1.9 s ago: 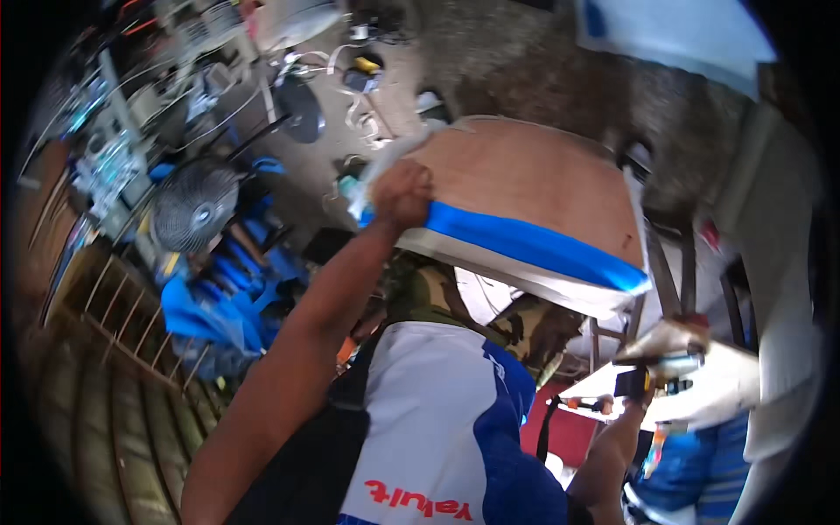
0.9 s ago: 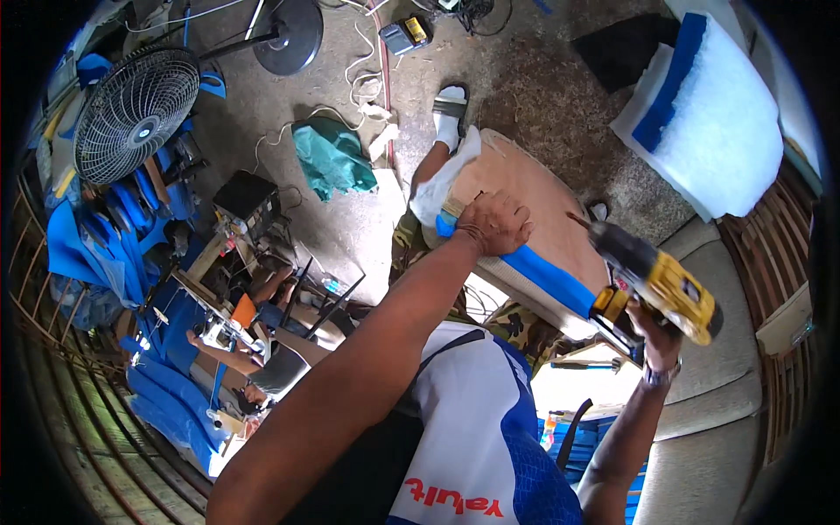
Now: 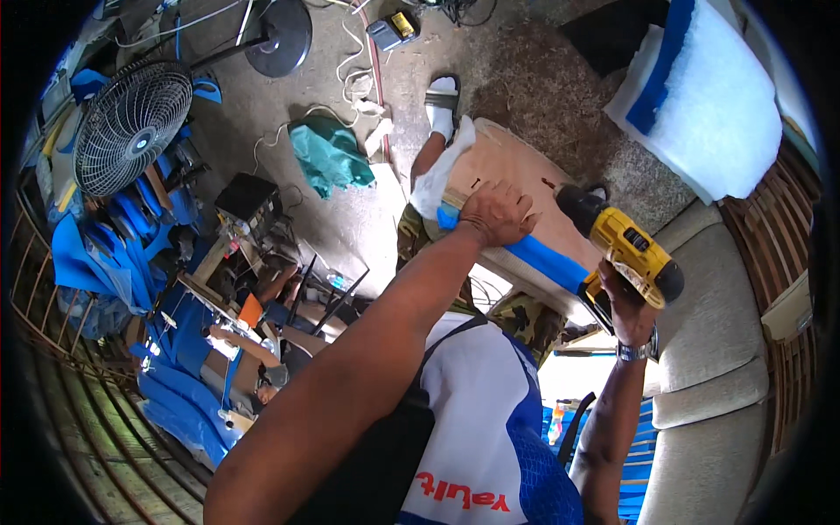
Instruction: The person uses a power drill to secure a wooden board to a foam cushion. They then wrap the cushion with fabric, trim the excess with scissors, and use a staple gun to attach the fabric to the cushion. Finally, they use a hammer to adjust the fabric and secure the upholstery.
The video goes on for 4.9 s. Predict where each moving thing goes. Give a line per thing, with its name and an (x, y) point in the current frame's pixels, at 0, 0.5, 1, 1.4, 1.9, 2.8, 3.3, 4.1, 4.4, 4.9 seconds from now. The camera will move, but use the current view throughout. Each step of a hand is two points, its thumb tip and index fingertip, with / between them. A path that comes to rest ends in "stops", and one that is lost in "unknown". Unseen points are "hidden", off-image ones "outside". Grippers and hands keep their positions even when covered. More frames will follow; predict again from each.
yellow and black cordless drill: (625, 252) (588, 158) (567, 141) (568, 141) (563, 142) (546, 142) (543, 146) (539, 144) (535, 148) (674, 327)
plywood-backed seat cushion with blue foam and beige fabric: (518, 219) (524, 218) (522, 216) (520, 216) (519, 219) (516, 220) (514, 220) (512, 221) (514, 224) (544, 240)
left hand: (534, 217)/(520, 211) (535, 219)/(523, 215) (537, 218)/(528, 214) (535, 219)/(526, 217) (535, 220)/(527, 217) (541, 224)/(527, 227) (544, 228)/(528, 228) (545, 233)/(530, 232) (542, 227)/(527, 227) (505, 201)/(497, 198)
right hand: (598, 277)/(611, 259) (572, 192)/(580, 188) (556, 157)/(563, 167) (559, 156)/(570, 169) (555, 159)/(567, 171) (557, 182)/(565, 180) (558, 185)/(560, 181) (555, 185)/(561, 184) (544, 187)/(558, 186) (645, 327)/(655, 316)

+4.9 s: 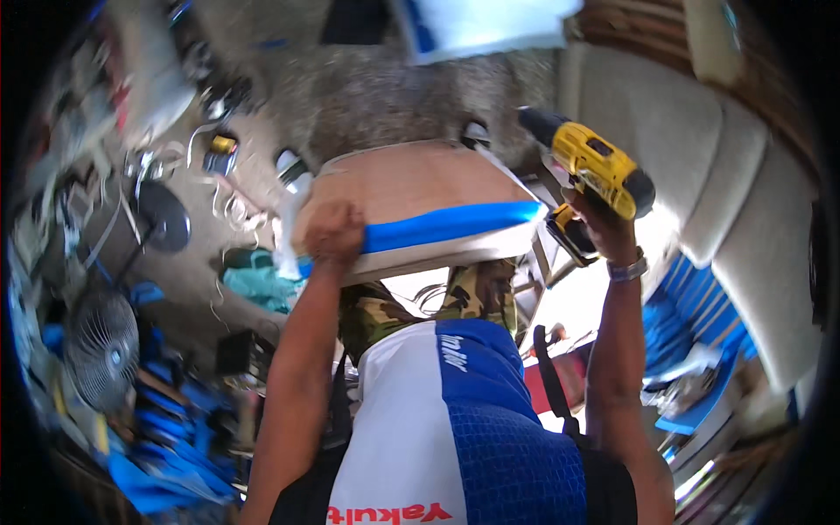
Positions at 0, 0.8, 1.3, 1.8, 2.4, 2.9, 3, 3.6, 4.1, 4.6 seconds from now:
yellow and black cordless drill: (593, 171) (582, 279) (604, 273) stops
plywood-backed seat cushion with blue foam and beige fabric: (420, 210) (406, 215) (406, 217) (369, 219) (422, 216) (458, 205) (457, 205) (450, 208) (447, 200) (450, 196)
left hand: (356, 209)/(350, 212) (317, 219)/(312, 224) (314, 288)/(311, 280) (304, 259)/(301, 254) (323, 217)/(316, 213) (503, 236)/(509, 221) (501, 244)/(511, 233) (490, 230)/(487, 201) (489, 218)/(484, 193) (489, 206)/(477, 182)
right hand: (570, 200)/(575, 180) (570, 285)/(584, 285) (548, 211)/(555, 192) (358, 253)/(355, 244) (460, 204)/(456, 190) (524, 231)/(525, 222) (523, 240)/(526, 232) (549, 215)/(527, 208) (539, 171)/(517, 168) (535, 162)/(510, 163)

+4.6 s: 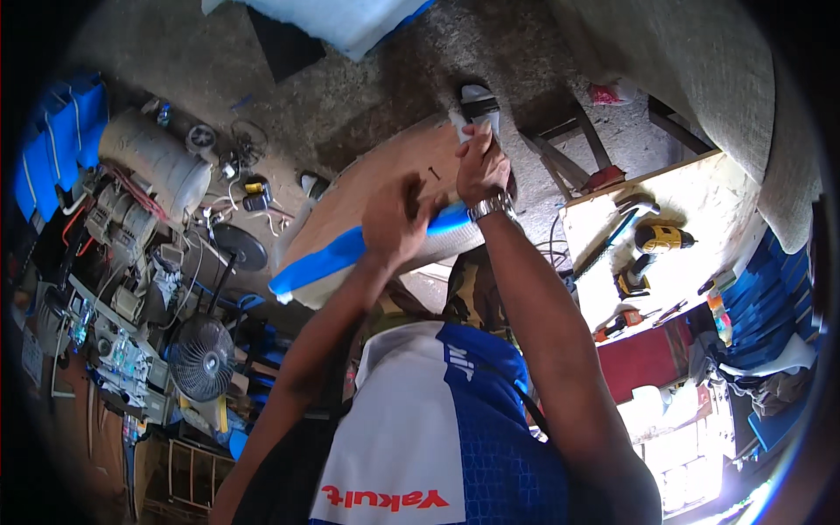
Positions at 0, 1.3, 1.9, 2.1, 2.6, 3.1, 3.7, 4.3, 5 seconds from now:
left hand: (437, 202)/(417, 178) (390, 163)/(383, 159) (437, 181)/(401, 160) (450, 215)/(401, 186) (395, 135)/(395, 132) (401, 154)/(397, 145) (421, 172)/(419, 176) stops
right hand: (479, 127)/(468, 132) (479, 127)/(468, 136) (480, 125)/(467, 134) (478, 127)/(466, 137) (479, 130)/(469, 137) (470, 132)/(466, 136) (470, 125)/(463, 129) (611, 204)/(586, 190) (632, 255)/(654, 255)

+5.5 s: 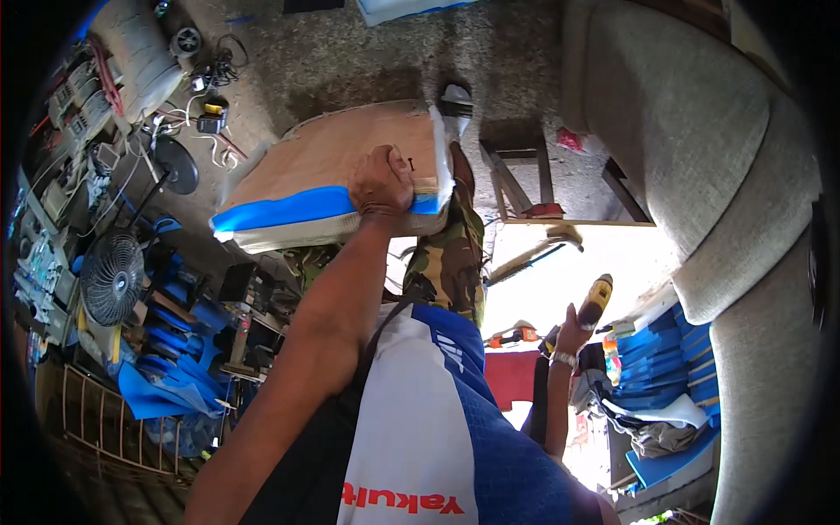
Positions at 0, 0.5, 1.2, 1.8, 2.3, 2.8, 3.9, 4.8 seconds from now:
yellow and black cordless drill: (591, 308) (546, 168) (438, 71) (429, 73) (406, 76) (397, 78) (401, 96) (507, 145)
right hand: (571, 305)/(589, 303) (550, 193)/(540, 166) (432, 103)/(465, 103) (427, 105)/(458, 103) (421, 103)/(453, 98) (426, 111)/(451, 99) (435, 129)/(452, 119) (492, 177)/(501, 171)

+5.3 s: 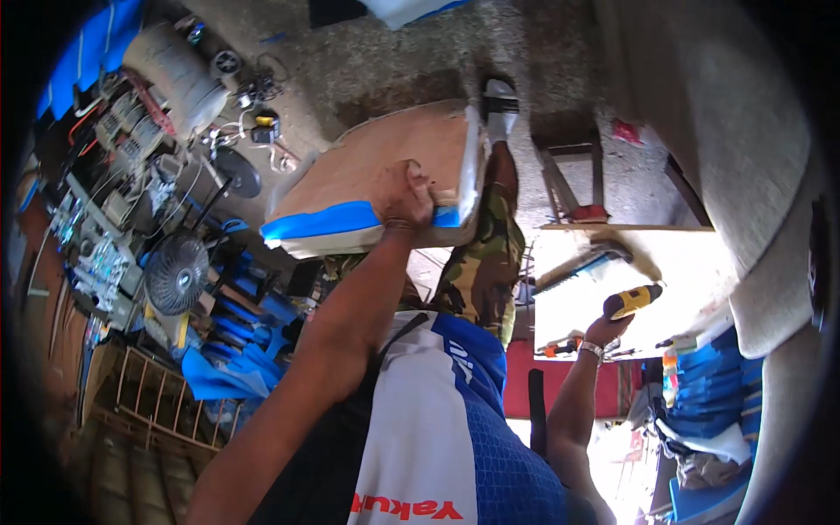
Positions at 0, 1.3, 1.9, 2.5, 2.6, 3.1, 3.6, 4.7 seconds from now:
yellow and black cordless drill: (630, 303) (611, 286) (691, 295) (689, 303) (689, 305) (688, 312) stops
plywood-backed seat cushion with blue foam and beige fabric: (381, 184) (418, 192) (427, 189) (440, 223) (432, 224) (416, 230) (433, 246) (440, 229)
claw hammer with blue and black handle: hidden (596, 266) (691, 269) (691, 286) (691, 290) (690, 306) stops
left hand: (419, 173)/(415, 169) (379, 138)/(370, 125) (378, 146)/(361, 132) (385, 159)/(403, 142) (360, 154)/(403, 136) (426, 182)/(421, 158) (442, 200)/(438, 184) (453, 165)/(444, 153)
right hand: (611, 307)/(632, 305) (554, 273)/(596, 298) (664, 287)/(683, 305) (589, 244)/(620, 258) (590, 247)/(620, 260) (592, 245)/(622, 259) (588, 241)/(619, 256) (588, 248)/(620, 263)

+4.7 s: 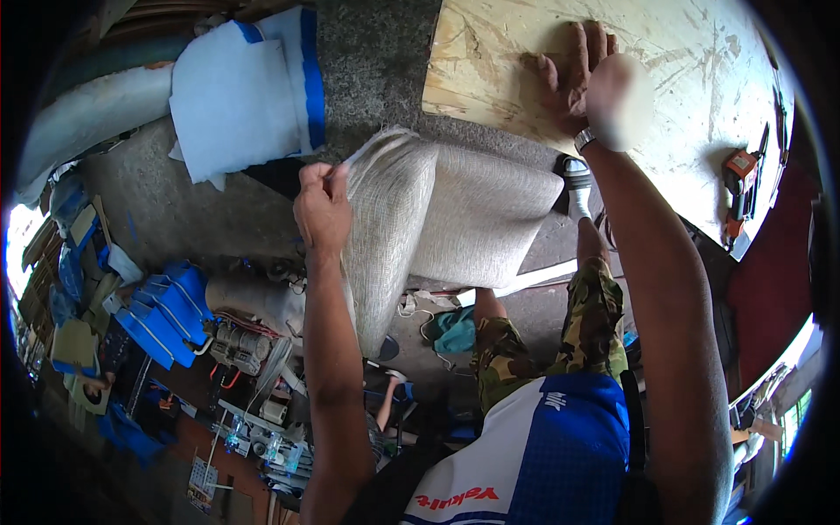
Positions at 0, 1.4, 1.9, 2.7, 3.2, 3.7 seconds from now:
plywood-backed seat cushion with blue foam and beige fabric: (420, 223) (389, 290) (372, 327) (375, 324) (367, 324) (361, 333)
left hand: (338, 169)/(326, 172) (393, 341)/(376, 344) (376, 345)/(353, 349) (382, 340)/(372, 341) (361, 327)/(352, 331) (361, 329)/(353, 339)
right hand: (542, 60)/(578, 22) (466, 157)/(428, 149) (372, 309)/(350, 310) (374, 316)/(359, 325) (342, 318)/(337, 315) (339, 320)/(333, 330)

